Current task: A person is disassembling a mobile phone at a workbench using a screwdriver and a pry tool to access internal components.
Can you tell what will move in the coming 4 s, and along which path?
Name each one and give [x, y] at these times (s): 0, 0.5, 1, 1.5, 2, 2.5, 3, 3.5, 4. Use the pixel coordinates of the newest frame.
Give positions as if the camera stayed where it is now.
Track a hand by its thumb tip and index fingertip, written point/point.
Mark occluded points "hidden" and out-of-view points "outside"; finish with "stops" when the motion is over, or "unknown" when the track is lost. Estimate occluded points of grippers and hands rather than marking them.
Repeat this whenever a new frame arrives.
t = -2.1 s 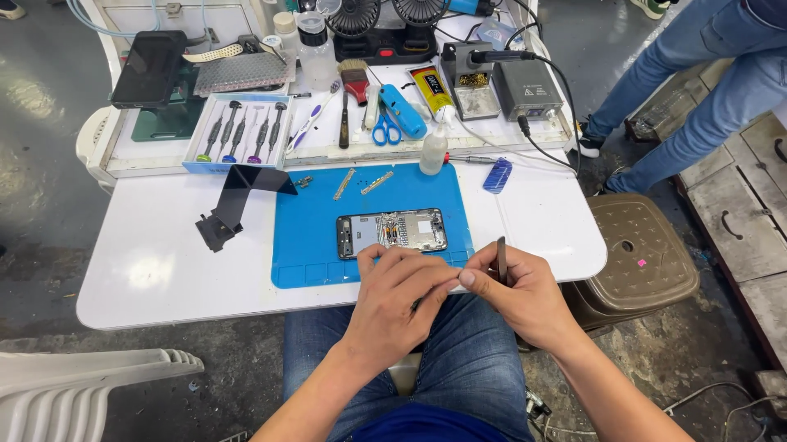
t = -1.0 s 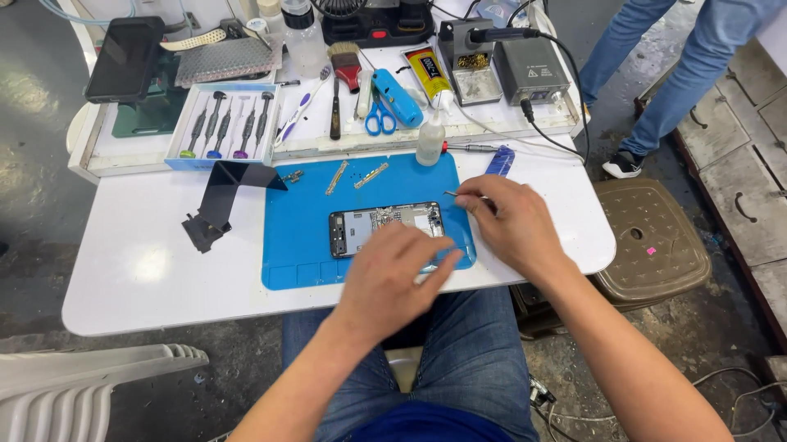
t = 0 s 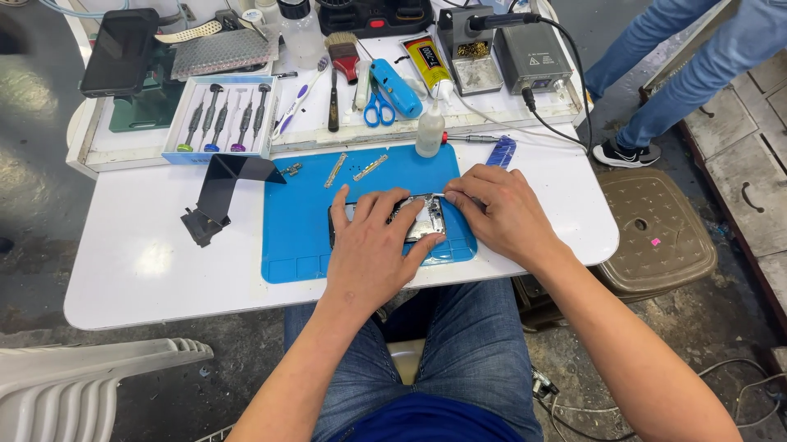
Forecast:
metal tweezers: [470, 199] [470, 199] [471, 199] [473, 201] [475, 194] [472, 199] [472, 199] [478, 196] [472, 234]
left hand: [439, 236]/[422, 204] [439, 236]/[422, 205] [436, 236]/[421, 204] [437, 236]/[422, 205] [438, 236]/[421, 204] [438, 237]/[421, 205] [437, 236]/[422, 205] [428, 206]/[427, 198] [444, 188]/[420, 200]
right hand: [451, 191]/[445, 187] [452, 191]/[447, 189] [451, 191]/[446, 189] [452, 193]/[446, 191] [458, 187]/[454, 185] [456, 192]/[451, 190] [454, 193]/[449, 191] [460, 192]/[459, 184] [441, 243]/[446, 193]

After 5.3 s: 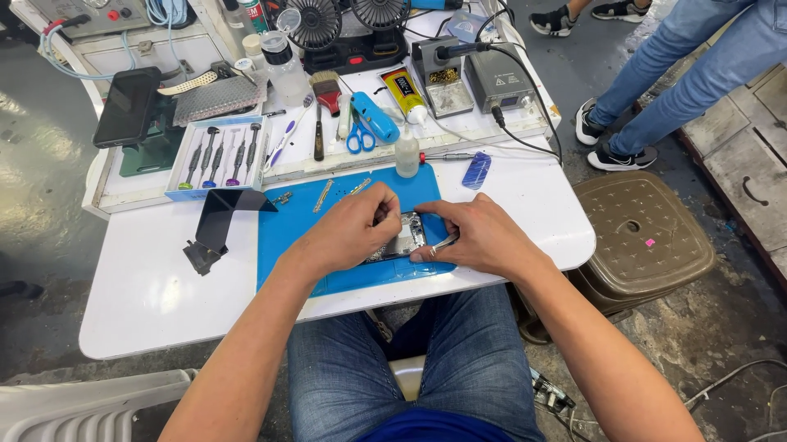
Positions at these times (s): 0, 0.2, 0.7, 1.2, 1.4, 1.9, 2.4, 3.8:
metal tweezers: [444, 243] [440, 245] [470, 234] [468, 204] [466, 217] [457, 217] [453, 219] [460, 187]
blue rotary tool with thin metal shaft: [375, 118] [375, 118] [375, 118] [375, 118] [375, 118] [375, 118] [375, 118] [354, 85]
left hand: [400, 211]/[393, 223] [393, 220]/[390, 221] [296, 379]/[303, 379] [276, 396]/[279, 386] [352, 330]/[339, 317] [408, 254]/[390, 209] [408, 253]/[389, 207] [408, 258]/[386, 215]
right hand: [414, 258]/[418, 210] [417, 257]/[418, 210] [434, 254]/[429, 197] [451, 211]/[450, 209] [444, 221]/[443, 209] [437, 219]/[429, 213] [434, 220]/[426, 219] [365, 99]/[369, 85]

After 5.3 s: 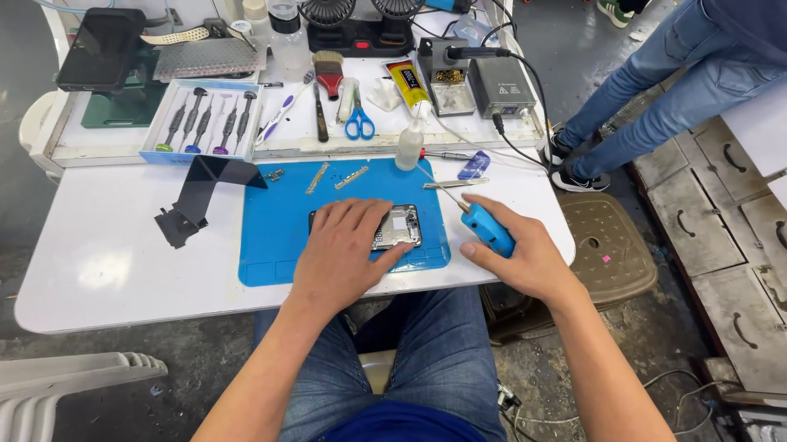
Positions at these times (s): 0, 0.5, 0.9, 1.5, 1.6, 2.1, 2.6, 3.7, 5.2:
blue rotary tool with thin metal shaft: [487, 230] [495, 234] [504, 242] [497, 239] [497, 239] [498, 241] [497, 241] [497, 240] [504, 247]
right hand: [460, 242]/[465, 198] [477, 233]/[478, 225] [479, 244]/[485, 232] [471, 244]/[478, 230] [471, 244]/[478, 230] [472, 244]/[477, 229] [475, 250]/[476, 231] [477, 249]/[478, 230] [482, 253]/[485, 238]

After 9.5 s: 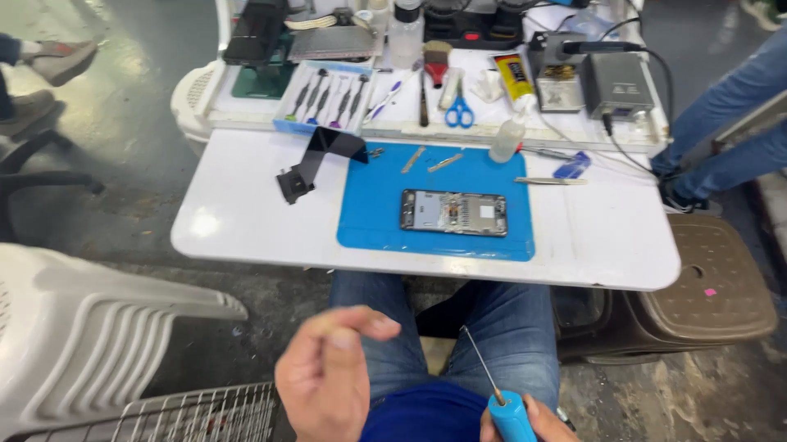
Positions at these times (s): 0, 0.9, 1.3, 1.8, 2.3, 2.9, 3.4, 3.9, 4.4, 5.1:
metal tweezers: [551, 180] [551, 180] [550, 182] [471, 192] [462, 189] [454, 185] [462, 184] [471, 182] [495, 215] [557, 182]
blue rotary tool with thin metal shaft: [513, 420] [446, 269] [421, 263] [426, 270] [424, 275] [420, 279] [425, 309] [405, 252] [410, 257] [475, 288]
left hand: [342, 331]/[366, 317] [422, 234]/[435, 215] [443, 191]/[466, 188] [454, 202]/[469, 171] [446, 205]/[453, 170] [435, 205]/[442, 168] [449, 234]/[463, 195] [447, 178]/[451, 143] [439, 170]/[451, 186] [438, 213]/[454, 227]
right hand: [525, 392]/[480, 426] [448, 271]/[444, 252] [556, 183]/[554, 180] [484, 200]/[467, 188] [469, 198]/[450, 185] [461, 191]/[441, 180] [508, 145]/[485, 137] [484, 184]/[458, 171] [503, 220]/[484, 201] [464, 299]/[473, 225]

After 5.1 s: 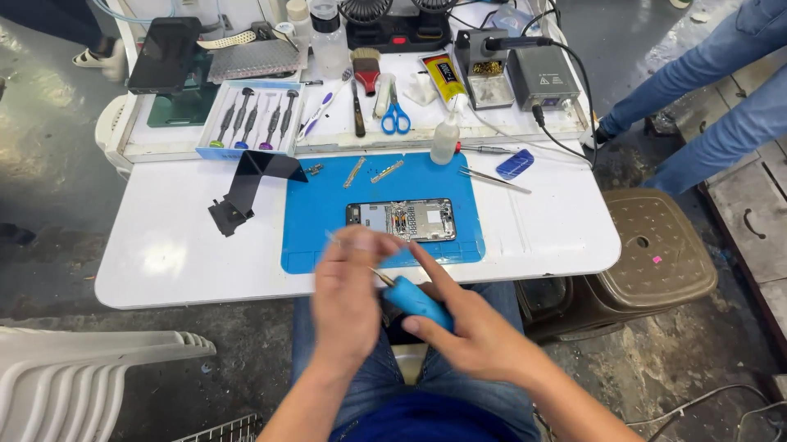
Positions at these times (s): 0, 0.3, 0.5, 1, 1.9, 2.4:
blue rotary tool with thin metal shaft: [418, 306] [533, 264] [537, 252] [529, 237] [532, 242] [537, 241]
left hand: [367, 236]/[388, 248] [276, 347]/[252, 380] [259, 404]/[259, 387] [378, 230]/[385, 218] [419, 255]/[417, 203] [427, 239]/[419, 195]
right hand: [407, 320]/[411, 239] [527, 262]/[504, 249] [517, 259]/[517, 250] [515, 238]/[508, 228] [509, 245]/[506, 226] [509, 241]/[510, 224]

